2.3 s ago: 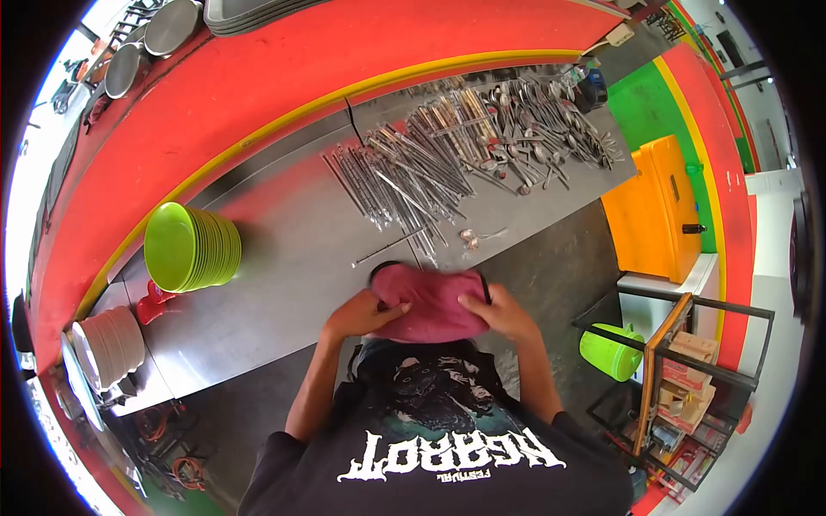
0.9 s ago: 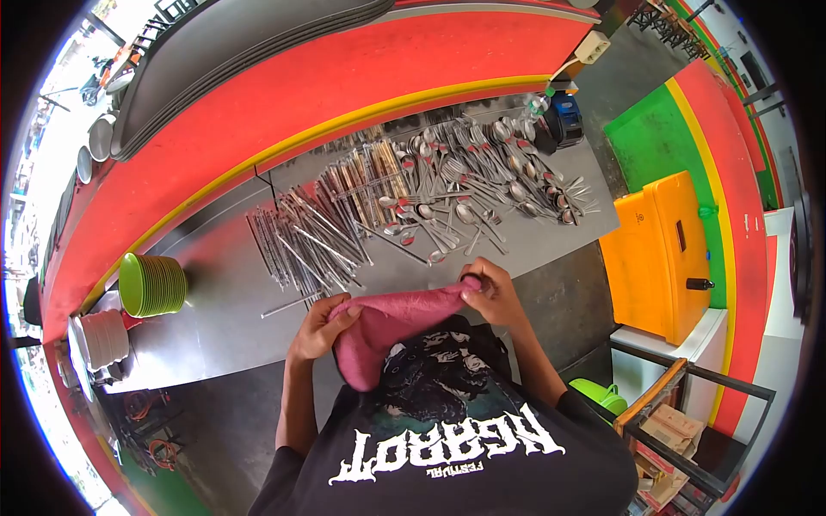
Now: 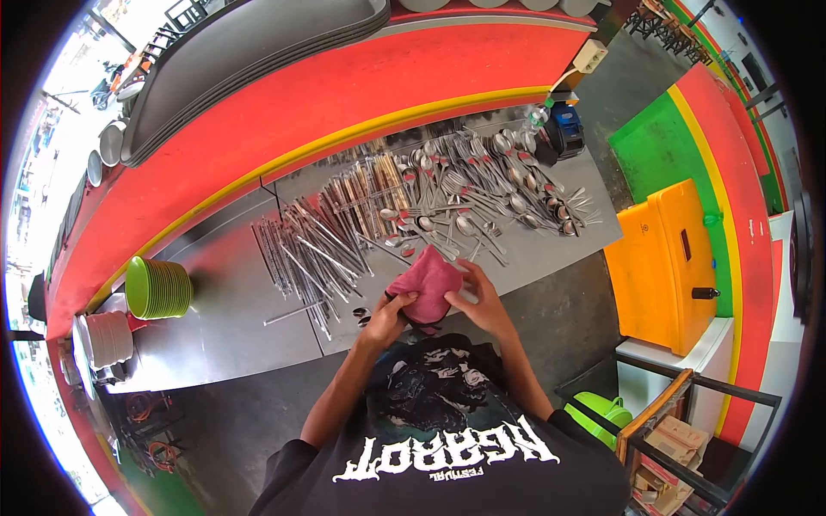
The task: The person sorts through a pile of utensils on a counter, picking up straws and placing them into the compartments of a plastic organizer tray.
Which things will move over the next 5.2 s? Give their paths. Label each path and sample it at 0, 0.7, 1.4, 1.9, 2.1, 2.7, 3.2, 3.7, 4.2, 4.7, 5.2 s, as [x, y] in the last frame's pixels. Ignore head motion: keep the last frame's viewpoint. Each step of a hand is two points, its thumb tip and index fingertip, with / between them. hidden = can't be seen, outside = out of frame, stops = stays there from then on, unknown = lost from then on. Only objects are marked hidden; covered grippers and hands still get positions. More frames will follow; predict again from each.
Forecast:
bundle of metal straws: hidden hidden hidden hidden hidden hidden hidden [312, 266] [310, 257] [312, 265] [375, 251]
left hand: [414, 291]/[420, 279] [317, 279]/[305, 277] [318, 269]/[308, 272] [321, 270]/[310, 272] [320, 270]/[309, 272] [318, 272]/[309, 275] [307, 262]/[304, 269] [296, 265]/[299, 279] [314, 260]/[315, 274] [311, 259]/[293, 239] [383, 254]/[387, 249]
right hand: [452, 291]/[456, 271] [365, 267]/[367, 254] [346, 279]/[349, 265] [343, 281]/[350, 265] [345, 282]/[350, 266] [344, 284]/[348, 269] [344, 282]/[347, 271] [326, 277]/[329, 259] [328, 275]/[330, 283] [340, 287]/[333, 296] [394, 276]/[384, 284]

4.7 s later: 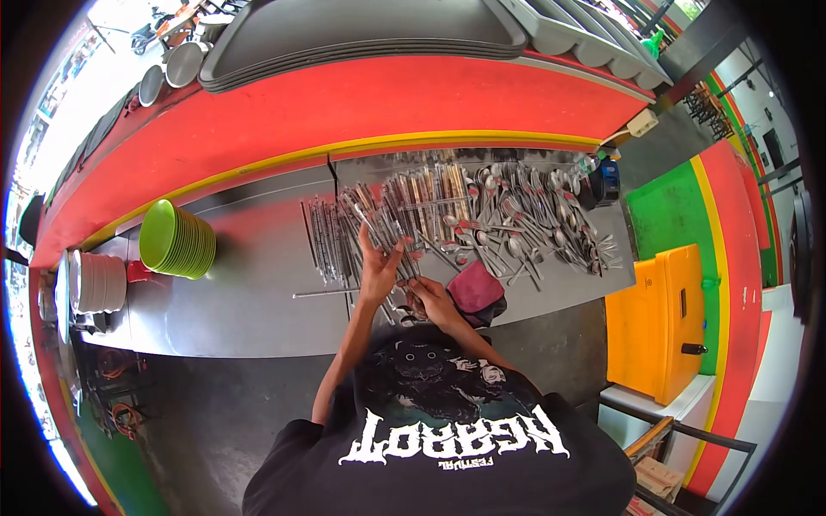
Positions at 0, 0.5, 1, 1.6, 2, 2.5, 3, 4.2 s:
bundle of metal straws: [391, 252] [459, 251] [470, 224] [548, 176] [614, 72] outside outside [534, 6]
left hand: [399, 245]/[379, 221] [469, 255]/[469, 251] [474, 208]/[474, 204] [560, 164]/[553, 161] [632, 89]/[620, 98] outside outside outside
right hand: [413, 280]/[401, 287] [473, 277]/[458, 284] [500, 246]/[486, 250] [565, 212]/[554, 227] [615, 112]/[604, 117] outside/[555, 3] [549, 0]/[549, 3] [550, 2]/[550, 1]

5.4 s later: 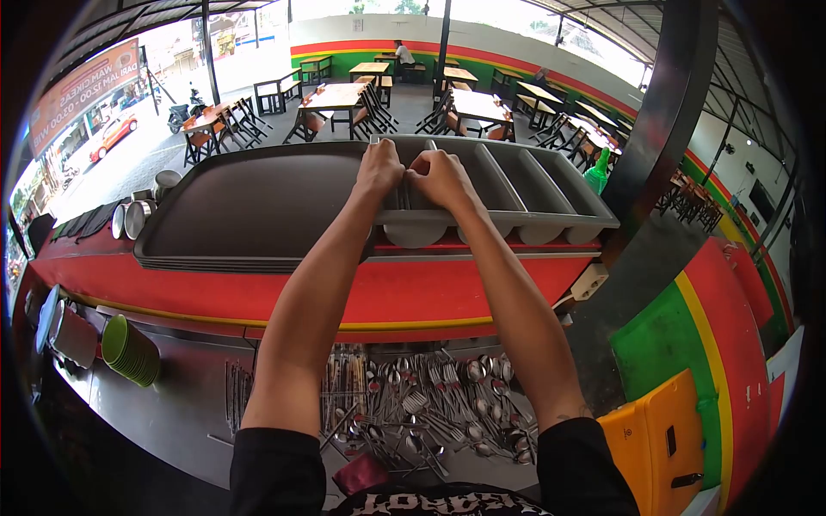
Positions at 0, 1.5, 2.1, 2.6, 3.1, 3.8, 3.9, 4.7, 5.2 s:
bundle of metal straws: hidden hidden [286, 403] [263, 402] [260, 421] [368, 409] [389, 390] [424, 176] [407, 159]
left hand: [400, 167]/[392, 162] [257, 423]/[257, 418] [262, 409]/[264, 406] [257, 396]/[264, 397] [249, 390]/[247, 378] [371, 364]/[370, 354] [395, 339]/[388, 322] [421, 123]/[406, 143] [407, 145]/[390, 151]
right hand: [411, 175]/[418, 171] [267, 420]/[277, 414] [283, 408]/[292, 408] [266, 412]/[266, 423] [273, 444]/[276, 455] [375, 429]/[369, 438] [397, 411]/[388, 419] [422, 165]/[424, 174] [413, 164]/[417, 164]

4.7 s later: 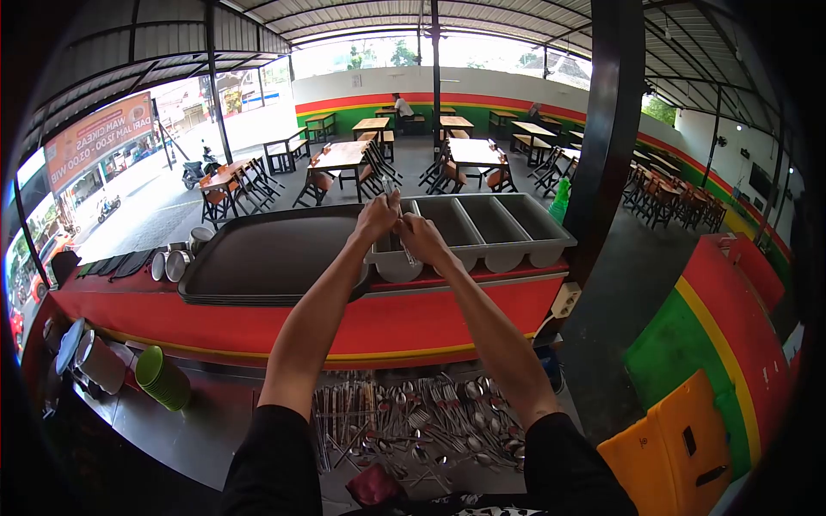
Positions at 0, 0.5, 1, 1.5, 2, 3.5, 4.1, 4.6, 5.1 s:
bundle of metal straws: hidden hidden hidden hidden hidden hidden hidden [312, 426] [310, 444]
left hand: [396, 190]/[389, 205] [390, 206]/[380, 212] [389, 215]/[380, 212] [391, 219]/[381, 210] [392, 223]/[383, 214] [314, 417]/[325, 415] [285, 452]/[283, 445] stops
right hand: [396, 222]/[401, 228] [395, 221]/[399, 220] [397, 227]/[398, 223] [396, 224]/[400, 222] [393, 226]/[396, 226] [322, 372]/[320, 368] [290, 452]/[298, 441] [310, 440]/[318, 438] [314, 455]/[314, 458]

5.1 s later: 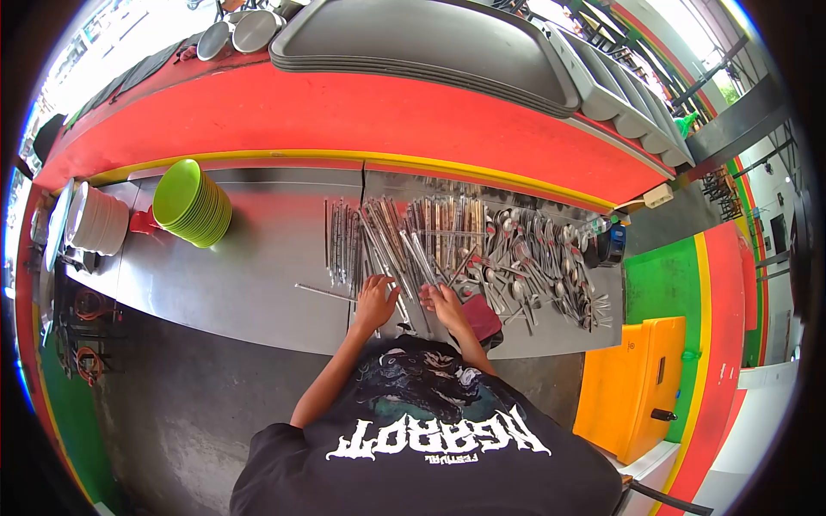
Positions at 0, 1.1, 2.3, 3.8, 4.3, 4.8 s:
bundle of metal straws: [422, 271] [559, 218] [597, 61] hidden hidden hidden
left hand: [397, 290]/[391, 278] [574, 211]/[566, 208] [596, 55]/[572, 50] [586, 70]/[575, 54] [407, 319]/[411, 320] [351, 290]/[331, 296]
right hand: [430, 286]/[423, 288] [566, 250]/[546, 247] [613, 82]/[611, 84] [620, 86]/[624, 79] [526, 275]/[526, 273] [406, 293]/[418, 280]

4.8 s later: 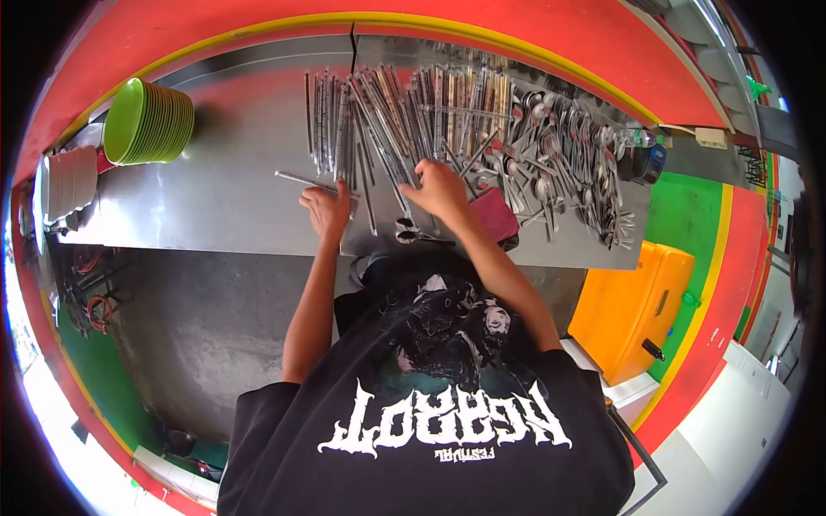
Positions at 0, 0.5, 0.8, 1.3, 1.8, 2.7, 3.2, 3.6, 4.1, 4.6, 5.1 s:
bundle of metal straws: hidden [410, 182] [414, 183] [433, 182] [441, 180] [452, 171] [459, 161] [682, 69] hidden hidden hidden
single metal straw: [314, 183] [322, 171] [318, 171] [298, 176] [392, 178] [365, 173] hidden hidden hidden hidden hidden
left hand: [339, 182]/[316, 190] [324, 192]/[317, 191] [321, 190]/[314, 191] [312, 190]/[313, 203] [409, 190]/[411, 188] [375, 185]/[386, 185] [449, 192]/[452, 202] [640, 115]/[630, 128] unknown
right hand: [407, 188]/[423, 171] [400, 177]/[415, 181] [403, 171]/[415, 179] [429, 177]/[422, 180] [441, 187]/[429, 189] [447, 184]/[439, 174] [453, 178]/[431, 181] [677, 84]/[637, 78] unknown

